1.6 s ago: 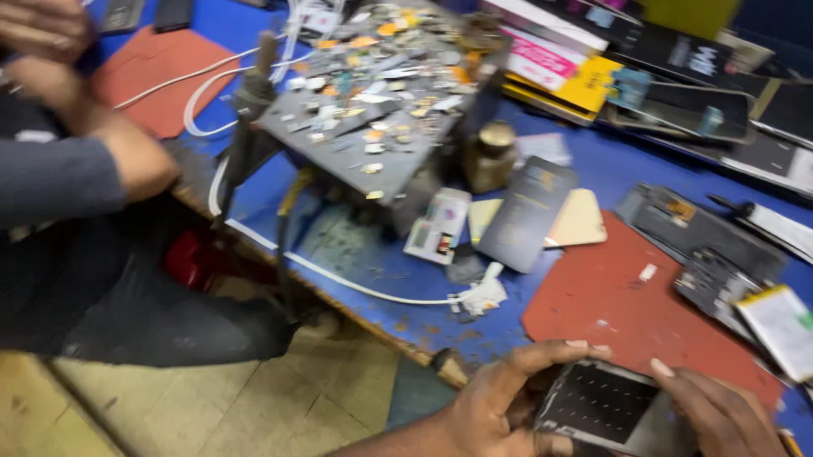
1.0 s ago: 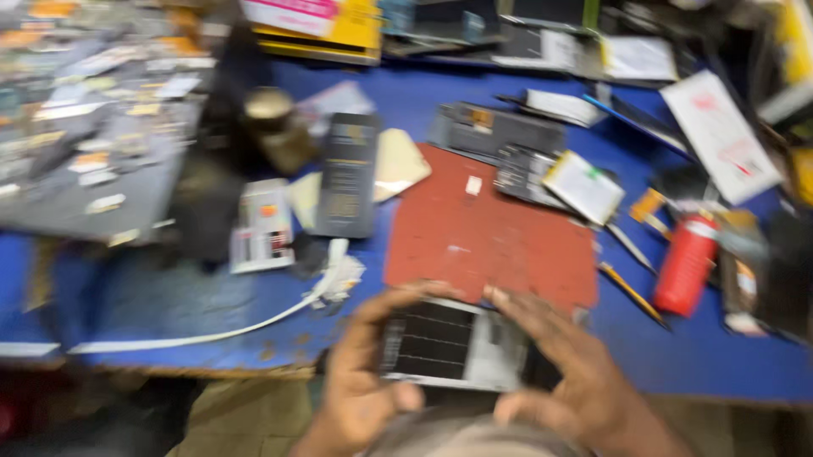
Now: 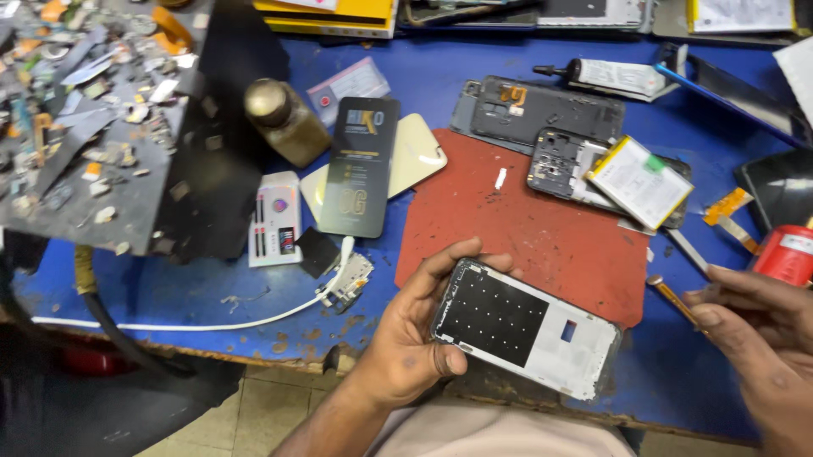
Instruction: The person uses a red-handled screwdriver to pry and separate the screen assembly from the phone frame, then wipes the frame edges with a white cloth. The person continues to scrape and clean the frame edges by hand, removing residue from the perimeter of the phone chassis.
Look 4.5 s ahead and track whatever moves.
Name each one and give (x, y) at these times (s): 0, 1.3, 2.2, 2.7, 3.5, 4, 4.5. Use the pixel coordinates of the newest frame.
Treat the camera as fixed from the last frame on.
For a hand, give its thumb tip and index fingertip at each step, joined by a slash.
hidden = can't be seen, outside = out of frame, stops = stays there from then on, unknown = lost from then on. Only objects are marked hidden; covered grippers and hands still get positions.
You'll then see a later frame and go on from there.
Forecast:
silver and black phone frame: (527, 330) (522, 289) (508, 281) stops
thin metal scraper blade: hidden (619, 283) (463, 268) (460, 263) (458, 261) (459, 258) (462, 250)
left hand: (459, 365)/(475, 242) (461, 332)/(443, 238) (449, 320)/(461, 278) (448, 325)/(460, 282) stops
right hand: (704, 309)/(716, 270) (650, 322)/(636, 282) (469, 274)/(473, 261) (462, 275)/(469, 257) (462, 270)/(469, 252) (461, 266)/(472, 253) (465, 256)/(473, 244)

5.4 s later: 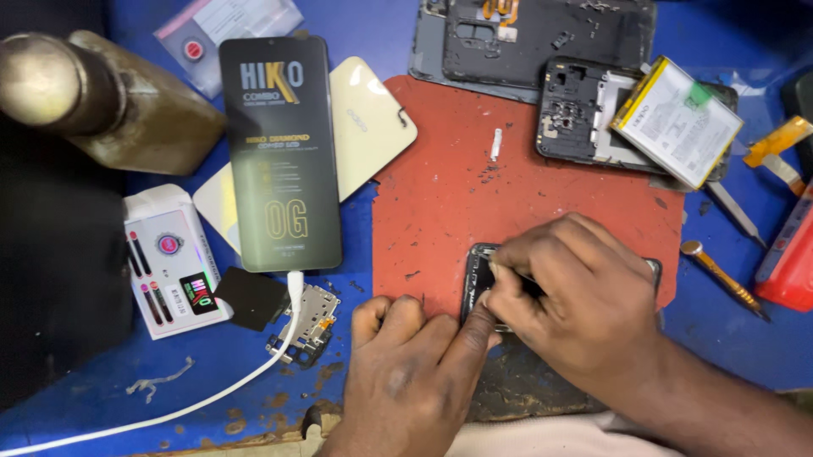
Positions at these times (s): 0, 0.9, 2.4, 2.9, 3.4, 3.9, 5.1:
silver and black phone frame: (560, 292) (560, 293) (558, 294) (559, 296) (566, 303) (593, 313) (602, 319)
thin metal scraper blade: (493, 260) (493, 265) (487, 264) (487, 264) (535, 319) (582, 371) (560, 342)
left hand: (486, 344)/(490, 303) (485, 342)/(489, 301) (485, 346)/(488, 303) (483, 346)/(486, 305) (504, 362)/(496, 311) (493, 287)/(497, 277) (512, 366)/(503, 261)
right hand: (498, 269)/(513, 262) (495, 270)/(517, 267) (490, 277)/(511, 265) (495, 270)/(513, 272) (596, 306)/(603, 291) (588, 371)/(597, 361) (578, 352)/(576, 331)

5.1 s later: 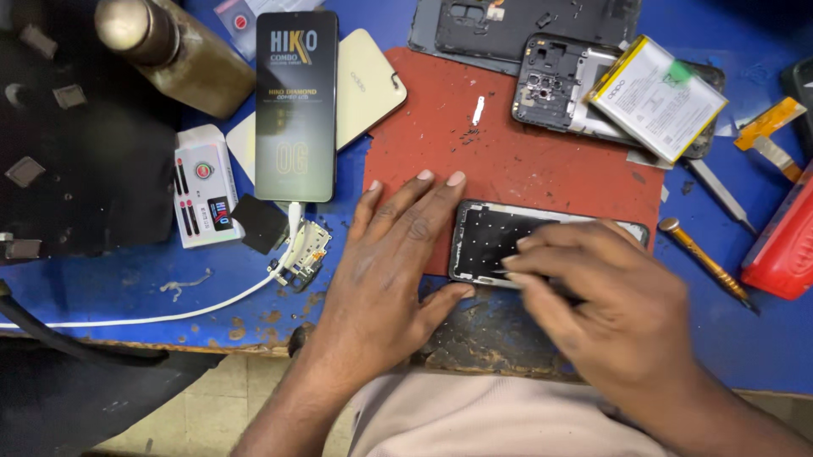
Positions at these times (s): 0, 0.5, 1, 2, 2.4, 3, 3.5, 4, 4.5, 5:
silver and black phone frame: (549, 249) (532, 246) (530, 248) (532, 247) (426, 286) (474, 342) (468, 345) stops
thin metal scraper blade: (511, 272) (457, 260) (451, 276) (548, 244) (521, 249) (472, 259) (458, 267) (459, 264) (466, 247) (462, 263)
left hand: (469, 296)/(454, 181) (454, 291)/(437, 172) (449, 287)/(437, 173) (470, 294)/(457, 172) (362, 244)/(400, 171) (432, 240)/(506, 207) (425, 237)/(507, 212) (429, 247)/(505, 217) (430, 257)/(496, 220) (422, 256)/(495, 220)
right hand: (529, 284)/(525, 260) (465, 267)/(464, 246) (460, 283)/(459, 261) (562, 246)/(559, 229) (614, 256)/(595, 219) (484, 269)/(493, 249) (472, 277)/(475, 254) (464, 271)/(482, 261) (467, 253)/(498, 254) (465, 270)/(485, 260)

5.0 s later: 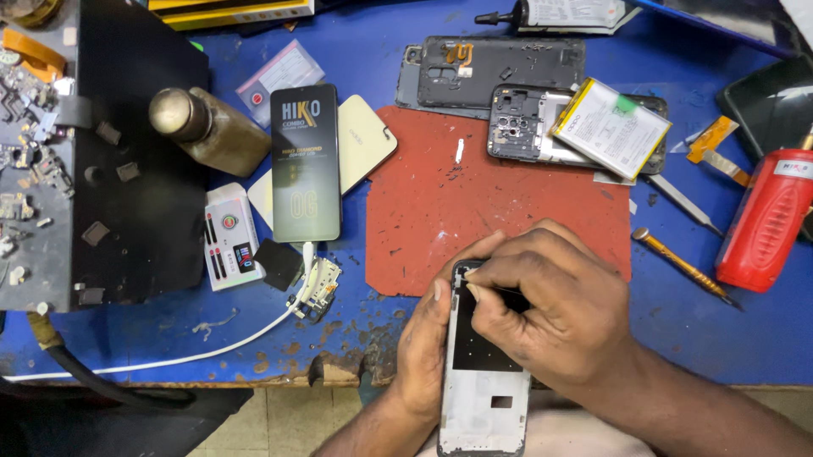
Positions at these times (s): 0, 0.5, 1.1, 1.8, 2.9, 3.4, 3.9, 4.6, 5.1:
silver and black phone frame: (488, 361) (485, 362) (488, 364) (484, 362) (476, 335) (473, 301) (476, 290) (513, 286) (543, 260)
thin metal scraper blade: (469, 279) (461, 289) (468, 273) (458, 271) (446, 323) (437, 388) (446, 405) (563, 329) (548, 339)
left hand: (434, 277)/(497, 241) (432, 272)/(497, 240) (437, 287)/(493, 248) (427, 279)/(488, 241) (420, 248)/(483, 215) (413, 212)/(477, 184) (416, 201)/(478, 172) (471, 182)/(537, 168) (506, 352)/(448, 209)
right hand: (473, 286)/(488, 274) (473, 290)/(475, 279) (469, 276)/(494, 277) (467, 278)/(474, 264) (454, 329)/(457, 315) (450, 387)/(449, 374) (460, 403)/(453, 390) (581, 327)/(568, 320) (561, 335)/(553, 330)

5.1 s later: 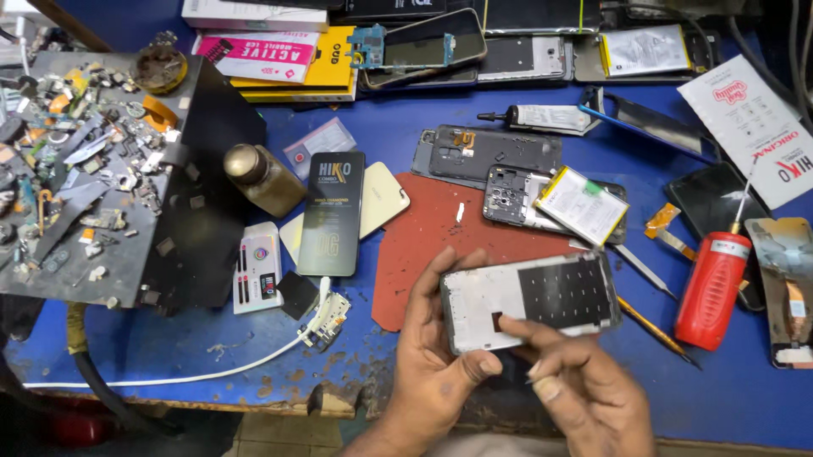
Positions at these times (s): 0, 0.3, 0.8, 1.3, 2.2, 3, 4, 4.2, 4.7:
silver and black phone frame: (530, 302) (519, 306) (610, 338) (520, 327) (513, 338) (514, 336) (495, 367) (489, 391) (477, 390)
thin metal scraper blade: (535, 380) (537, 386) (503, 347) (460, 297) (450, 322) (454, 317) (443, 335) (438, 305) (433, 311)
left hand: (496, 368)/(451, 254) (486, 386)/(443, 264) (518, 416)/(481, 283) (476, 392)/(459, 272) (461, 393)/(457, 283) (465, 380)/(460, 275) (446, 361)/(475, 261) (407, 316)/(462, 258) (403, 301)/(469, 265)
right hand: (546, 376)/(539, 371) (550, 378)/(543, 379) (652, 310)/(659, 285) (473, 306)/(475, 289) (457, 326)/(461, 308) (465, 321)/(469, 305) (454, 339)/(456, 315) (448, 310)/(453, 294) (442, 317)/(442, 299)

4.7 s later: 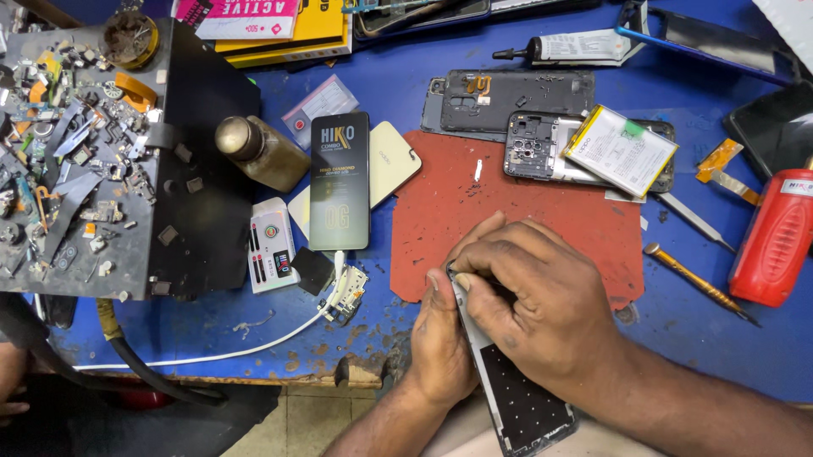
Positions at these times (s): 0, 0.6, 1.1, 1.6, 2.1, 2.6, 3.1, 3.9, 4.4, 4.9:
silver and black phone frame: (511, 355) (511, 353) (492, 357) (483, 341) (486, 313) (492, 316) (487, 311) (486, 285) (494, 293) (554, 261)
thin metal scraper blade: (457, 275) (462, 278) (455, 280) (454, 295) (460, 291) (464, 288) (457, 313) (448, 385) (461, 371) (640, 222)
left hand: (424, 266)/(495, 221) (435, 283)/(480, 222) (419, 257)/(497, 221) (425, 235)/(509, 215) (437, 210)/(510, 212) (437, 209)/(516, 207) (435, 209)/(513, 208) (437, 187)/(514, 190) (458, 190)/(531, 204) (490, 272)/(496, 196)
right hand: (468, 282)/(467, 262) (472, 271)/(488, 269) (462, 286)/(464, 266) (462, 297)/(465, 283) (478, 300)/(476, 285) (473, 295)/(479, 278) (469, 318)/(472, 301) (469, 380)/(460, 371) (494, 382)/(478, 360) (659, 234)/(640, 227)

